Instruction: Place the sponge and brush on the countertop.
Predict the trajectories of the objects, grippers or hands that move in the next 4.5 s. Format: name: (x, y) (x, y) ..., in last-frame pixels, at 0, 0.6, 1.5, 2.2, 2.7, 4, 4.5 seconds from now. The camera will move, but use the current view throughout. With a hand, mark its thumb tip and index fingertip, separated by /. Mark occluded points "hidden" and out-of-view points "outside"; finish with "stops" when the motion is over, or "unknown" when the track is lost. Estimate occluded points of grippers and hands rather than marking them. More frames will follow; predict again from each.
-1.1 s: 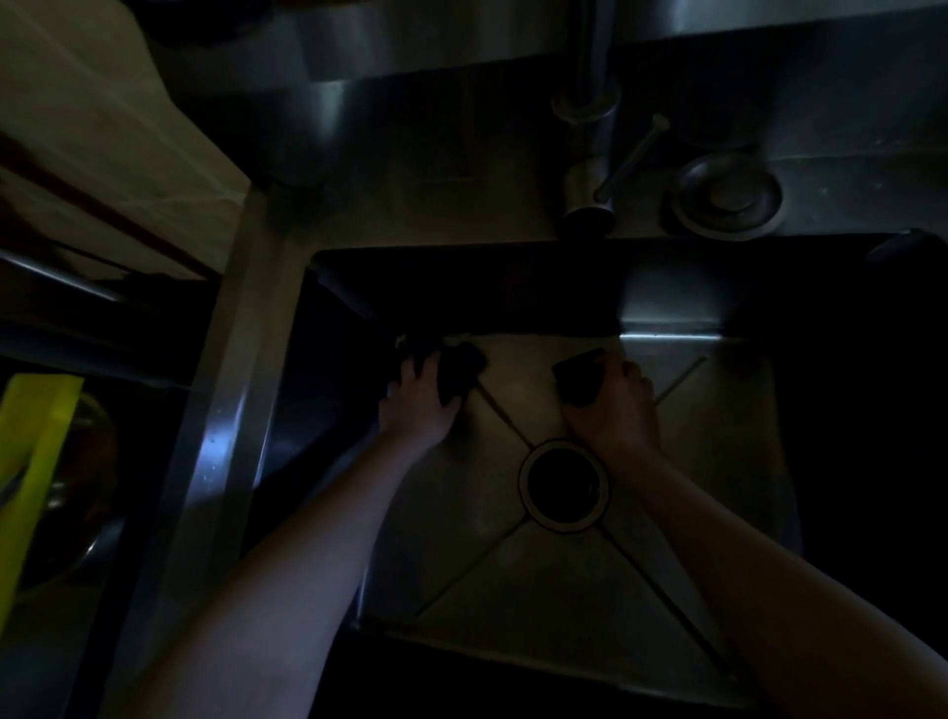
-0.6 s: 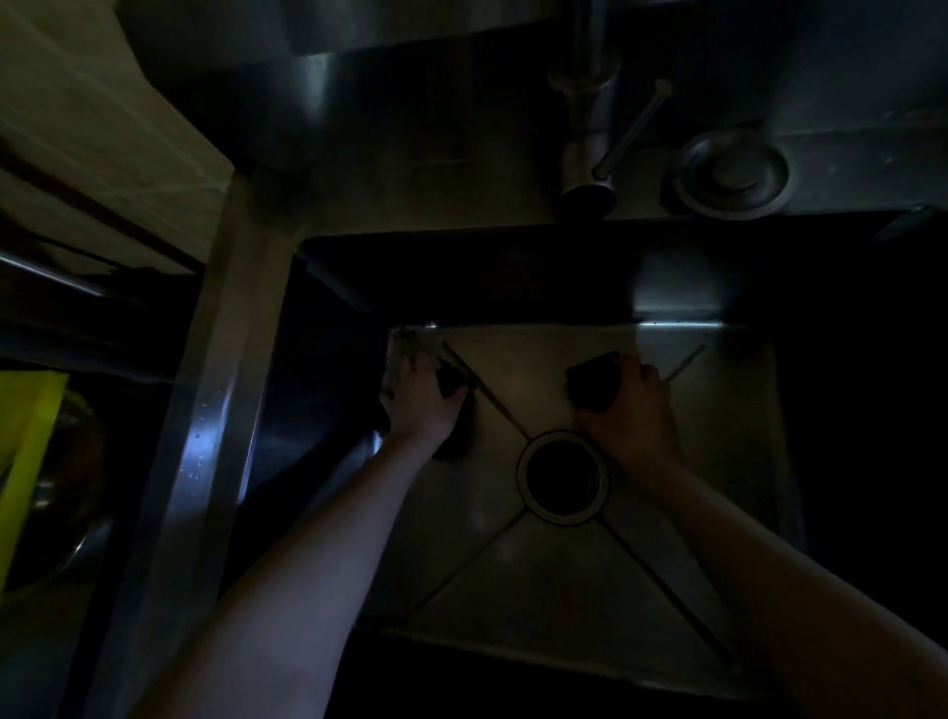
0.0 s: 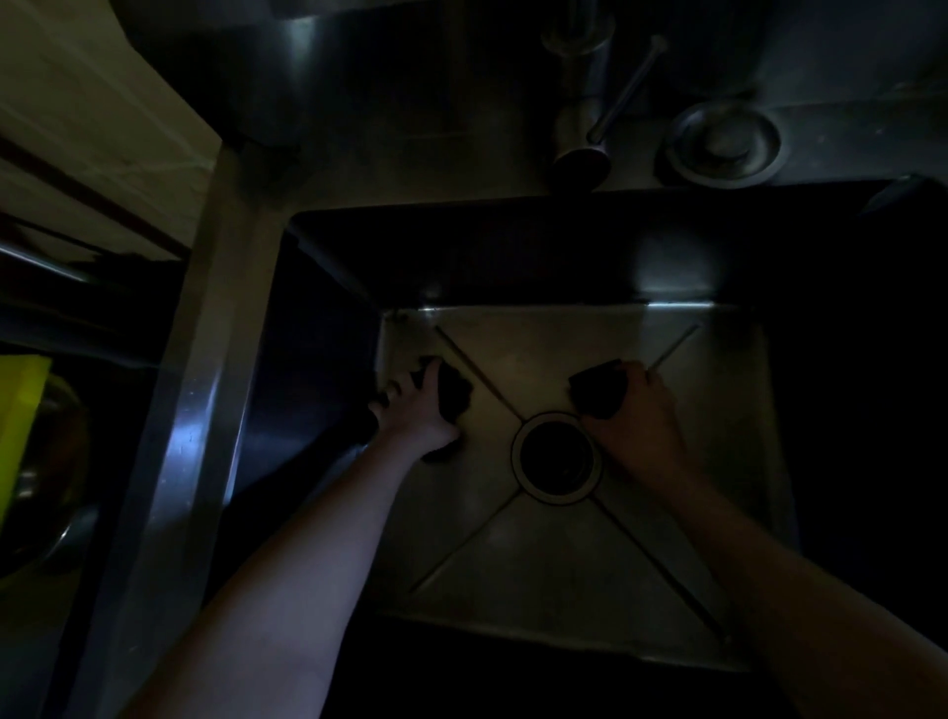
dark steel wool scrubber: (443, 397) (433, 400) outside hidden hidden hidden hidden
dark rectangular sponge: (598, 390) (604, 393) (75, 427) hidden hidden hidden hidden
left hand: (454, 435)/(436, 360) (445, 425)/(421, 361) outside unknown
right hand: (576, 421)/(610, 378) (583, 431)/(622, 372) (70, 526)/(85, 336) unknown

